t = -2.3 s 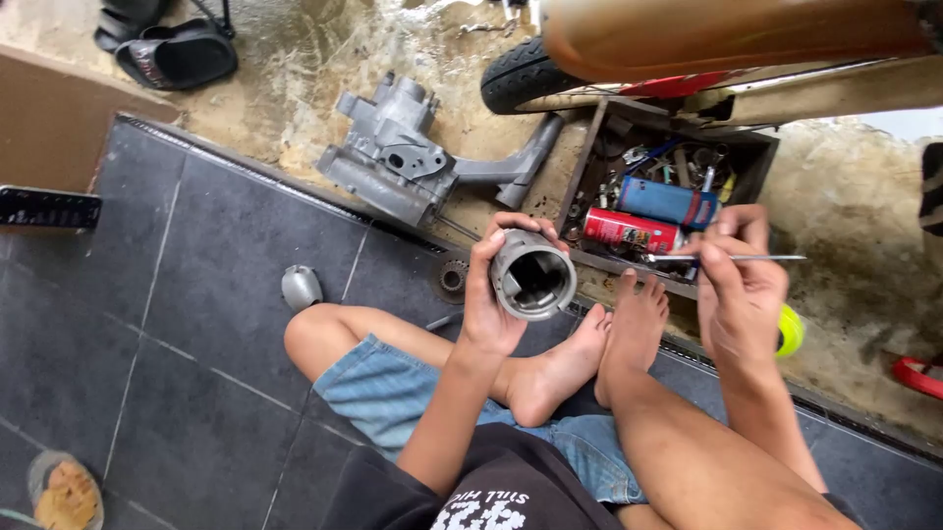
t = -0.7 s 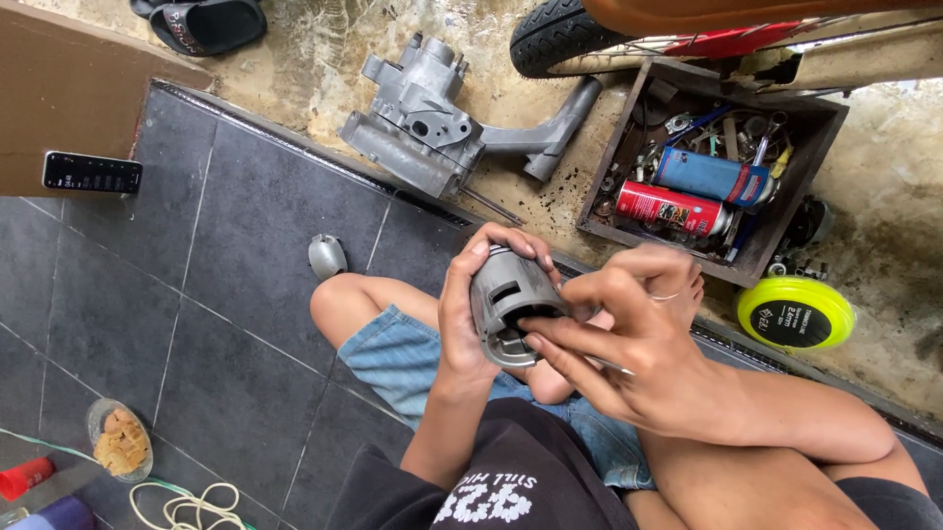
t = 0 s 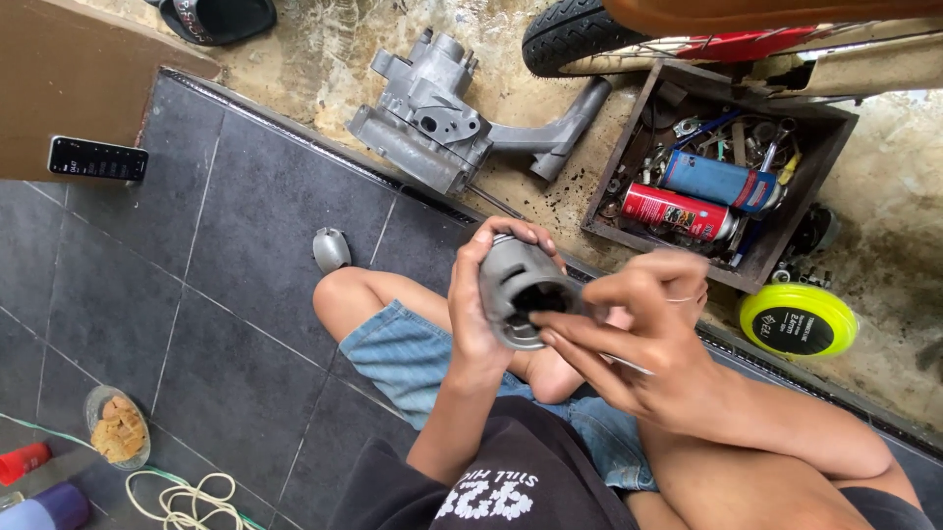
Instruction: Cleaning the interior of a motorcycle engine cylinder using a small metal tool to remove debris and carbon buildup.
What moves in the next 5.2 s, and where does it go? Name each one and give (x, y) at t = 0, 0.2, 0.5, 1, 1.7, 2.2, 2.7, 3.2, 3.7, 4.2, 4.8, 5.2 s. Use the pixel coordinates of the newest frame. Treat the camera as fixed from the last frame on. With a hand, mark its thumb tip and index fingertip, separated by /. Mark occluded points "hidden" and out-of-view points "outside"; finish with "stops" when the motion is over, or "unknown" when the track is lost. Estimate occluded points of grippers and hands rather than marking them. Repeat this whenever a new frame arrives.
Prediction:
silver metal engine piston (ported cylinder): (525, 291) (530, 292) (530, 286) (534, 291) (523, 300) (517, 303) (519, 292) (519, 287) (527, 273) (548, 283) (559, 281) (568, 270)
thin metal scraping tool: (607, 356) (606, 342) (589, 329) (582, 316) (562, 306) (554, 309) (553, 297) (552, 294) (563, 286) (584, 290) (601, 294) (613, 280)
left hand: (486, 240)/(526, 238) (486, 243)/(526, 240) (496, 236)/(535, 239) (513, 236)/(552, 244) (491, 249)/(525, 243) (491, 252)/(528, 240) (509, 239)/(519, 255) (511, 248)/(518, 254) (521, 216)/(534, 232) (545, 232)/(560, 248) (561, 230)/(577, 249) (563, 218)/(585, 237)
right hand: (553, 334)/(541, 319) (552, 322)/(541, 309) (548, 310)/(547, 300) (548, 309)/(546, 293) (553, 318)/(565, 313) (538, 318)/(546, 315) (514, 294)/(534, 300) (521, 291)/(538, 298) (529, 274)/(550, 283) (550, 294)/(564, 300) (559, 291)/(580, 303) (567, 279)/(580, 288)

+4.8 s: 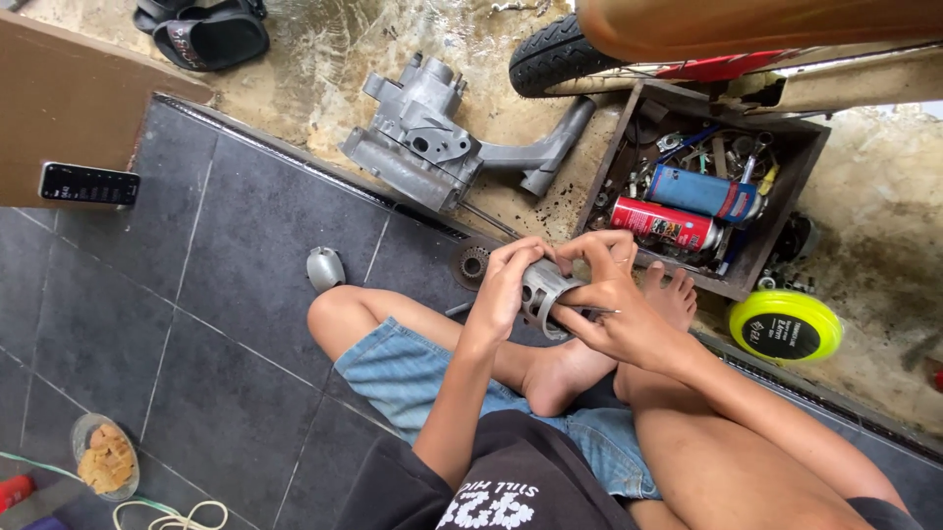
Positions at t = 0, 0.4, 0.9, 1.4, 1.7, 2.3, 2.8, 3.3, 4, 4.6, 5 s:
silver metal engine piston (ported cylinder): (548, 296) (556, 285) (549, 279) (551, 278) (551, 274) (563, 273) (554, 286) (558, 281) (558, 283) (555, 286) (559, 292)
thin metal scraping tool: (589, 308) (600, 293) (591, 291) (595, 288) (594, 294) (609, 289) (604, 302) (606, 302) (608, 310) (594, 318) (609, 316)
left hand: (548, 246)/(564, 265) (550, 234)/(572, 252) (540, 232)/(562, 248) (537, 233)/(559, 249) (536, 228)/(559, 243) (546, 228)/(572, 244) (544, 235)/(565, 255) (545, 232)/(571, 250) (541, 237)/(567, 252) (545, 239)/(568, 256) (551, 243)/(573, 260)
right hand: (548, 306)/(569, 317) (556, 294)/(569, 302) (551, 283)/(575, 298) (556, 285)/(578, 302) (556, 280)/(583, 298) (568, 282)/(588, 296) (555, 296)/(574, 310) (571, 285)/(597, 299) (574, 285)/(598, 303) (554, 295)/(586, 311) (566, 307)/(588, 317)

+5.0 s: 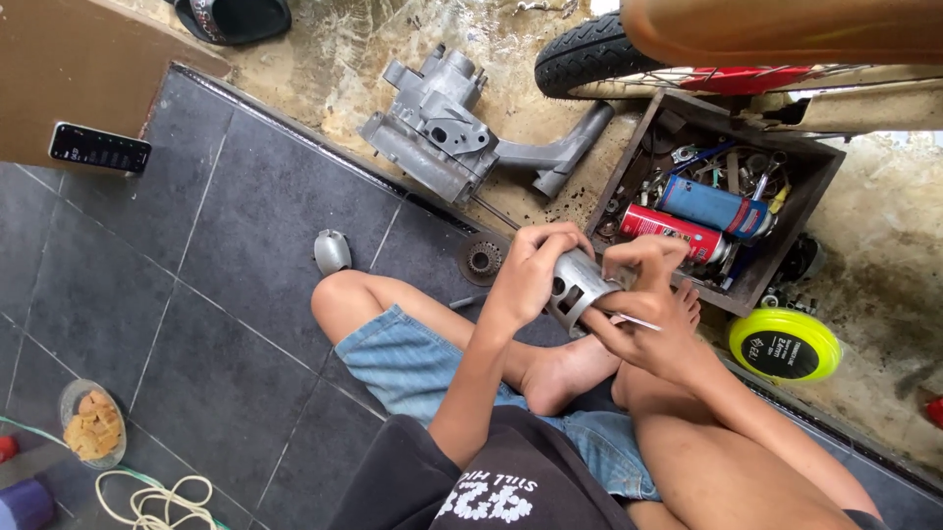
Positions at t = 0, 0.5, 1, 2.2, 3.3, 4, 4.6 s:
silver metal engine piston (ported cylinder): (578, 289) (576, 280) (578, 270) (605, 283) (596, 282) (586, 272) (581, 274)
thin metal scraping tool: (623, 317) (621, 299) (630, 294) (668, 309) (651, 312) (635, 298) (636, 292)
left hand: (575, 239)/(594, 258) (567, 230)/(592, 248) (581, 232)/(602, 232) (613, 242)/(619, 253) (596, 236)/(611, 248) (580, 229)/(602, 243) (574, 234)/(598, 245)
right hand: (582, 304)/(602, 316) (578, 283)/(608, 299) (592, 280)/(610, 294) (624, 278)/(639, 299) (592, 283)/(605, 295) (592, 273)/(599, 287) (587, 273)/(598, 279)

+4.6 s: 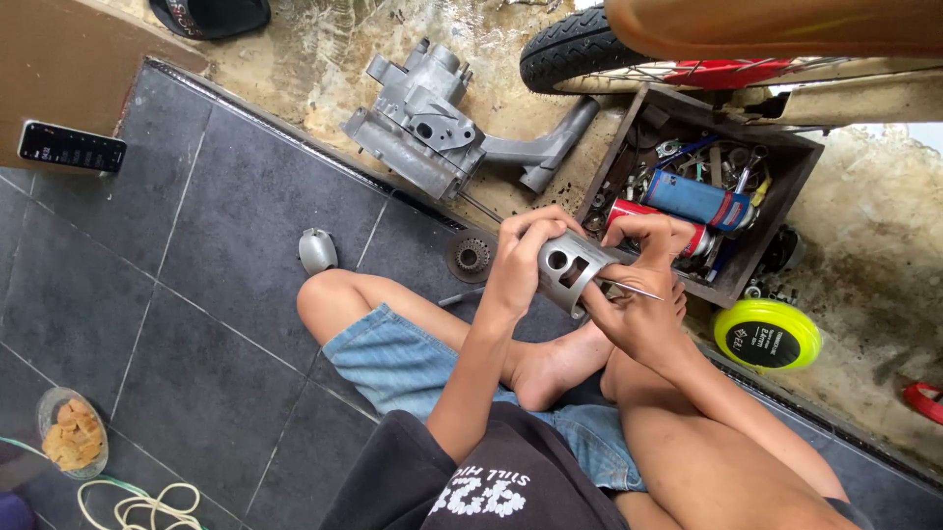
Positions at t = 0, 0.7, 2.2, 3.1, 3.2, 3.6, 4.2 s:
silver metal engine piston (ported cylinder): (570, 269) (555, 268) (552, 266) (534, 270) (529, 271) (539, 278) (542, 276)
thin metal scraping tool: (625, 286) (602, 278) (600, 273) (678, 277) (707, 272) (693, 271) (676, 282)
left hand: (563, 229)/(586, 240) (544, 225)/(564, 238) (534, 226)/(553, 241) (519, 225)/(556, 243) (512, 224)/(553, 243) (519, 226)/(563, 245) (516, 225)/(560, 240)
right hand: (576, 268)/(588, 274) (557, 274)/(577, 288) (569, 265)/(591, 279) (643, 274)/(627, 268) (679, 268)/(658, 257) (668, 272)/(658, 268) (650, 282)/(627, 272)

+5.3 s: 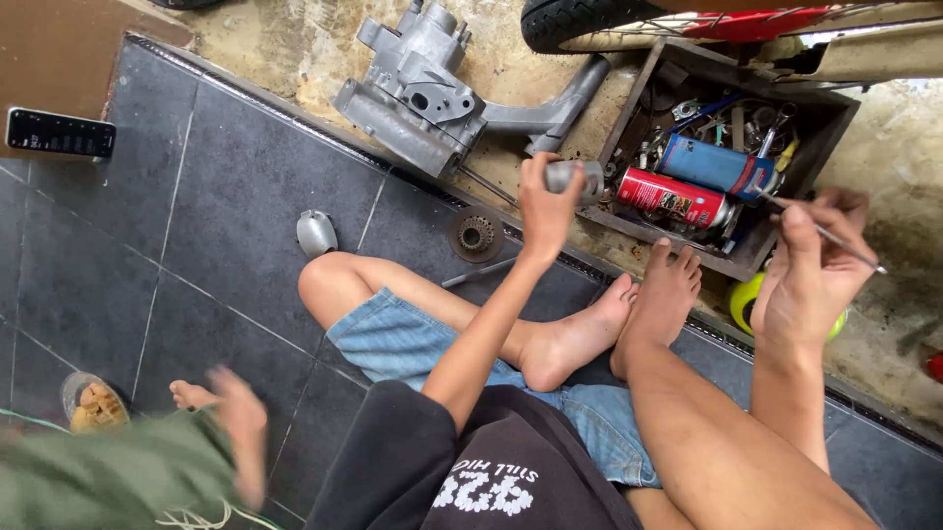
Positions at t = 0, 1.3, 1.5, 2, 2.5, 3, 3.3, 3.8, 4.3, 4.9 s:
silver metal engine piston (ported cylinder): (573, 180) (587, 179) (589, 179) (551, 269) (547, 291) (543, 304) (533, 311) (525, 314) (508, 310) (509, 302)
thin metal scraping tool: (819, 230) (771, 240) (778, 243) (775, 241) (728, 341) (631, 368) (610, 348) (576, 355) (542, 347) (545, 339)
left hand: (583, 167)/(560, 160) (577, 218)/(594, 186) (586, 160)/(586, 162) (516, 221)/(556, 221) (508, 241)/(549, 240) (506, 246)/(551, 248) (497, 247)/(553, 260) (492, 247)/(546, 267) (465, 259)/(520, 261) (467, 250)/(513, 253)
right hand: (790, 217)/(796, 218) (750, 225)/(746, 227) (748, 229)/(745, 230) (744, 232)/(757, 221) (704, 344)/(707, 325) (587, 356)/(556, 324) (572, 343)/(587, 334) (557, 349)/(584, 363) (532, 357)/(566, 367) (540, 348)/(559, 350)

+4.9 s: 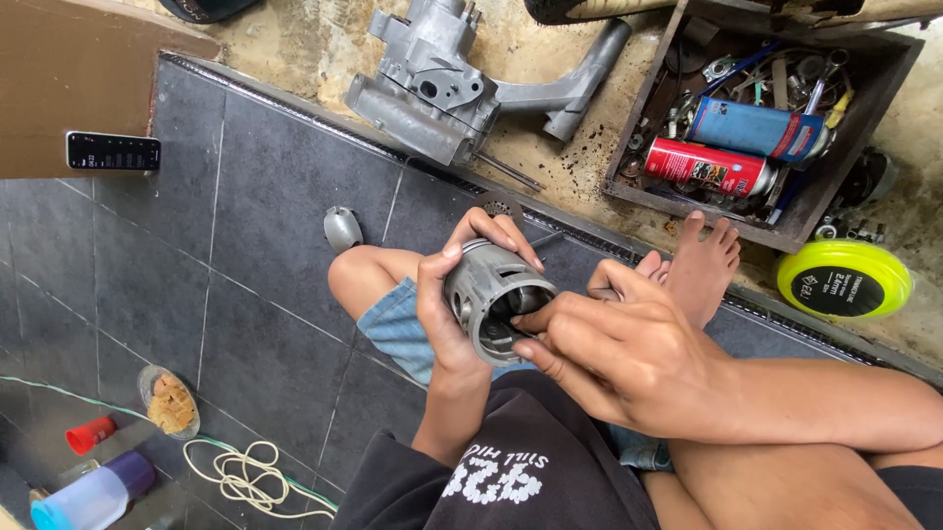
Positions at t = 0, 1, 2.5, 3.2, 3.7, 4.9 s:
silver metal engine piston (ported cylinder): (498, 300) (536, 267) (627, 221) (431, 233) (472, 219) (440, 214)
thin metal scraping tool: (533, 337) (625, 263) (755, 186) (615, 196) (616, 194) hidden
left hand: (451, 251)/(501, 250) (487, 237)/(527, 216) (614, 195)/(609, 184) (385, 214)/(404, 211) (423, 201)/(442, 198) (401, 195)/(420, 191)
right hand: (528, 347)/(548, 348) (593, 260)/(570, 257) (655, 199)/(672, 227) (615, 197)/(625, 186) (617, 198)/(629, 186) (643, 67)/(659, 101)

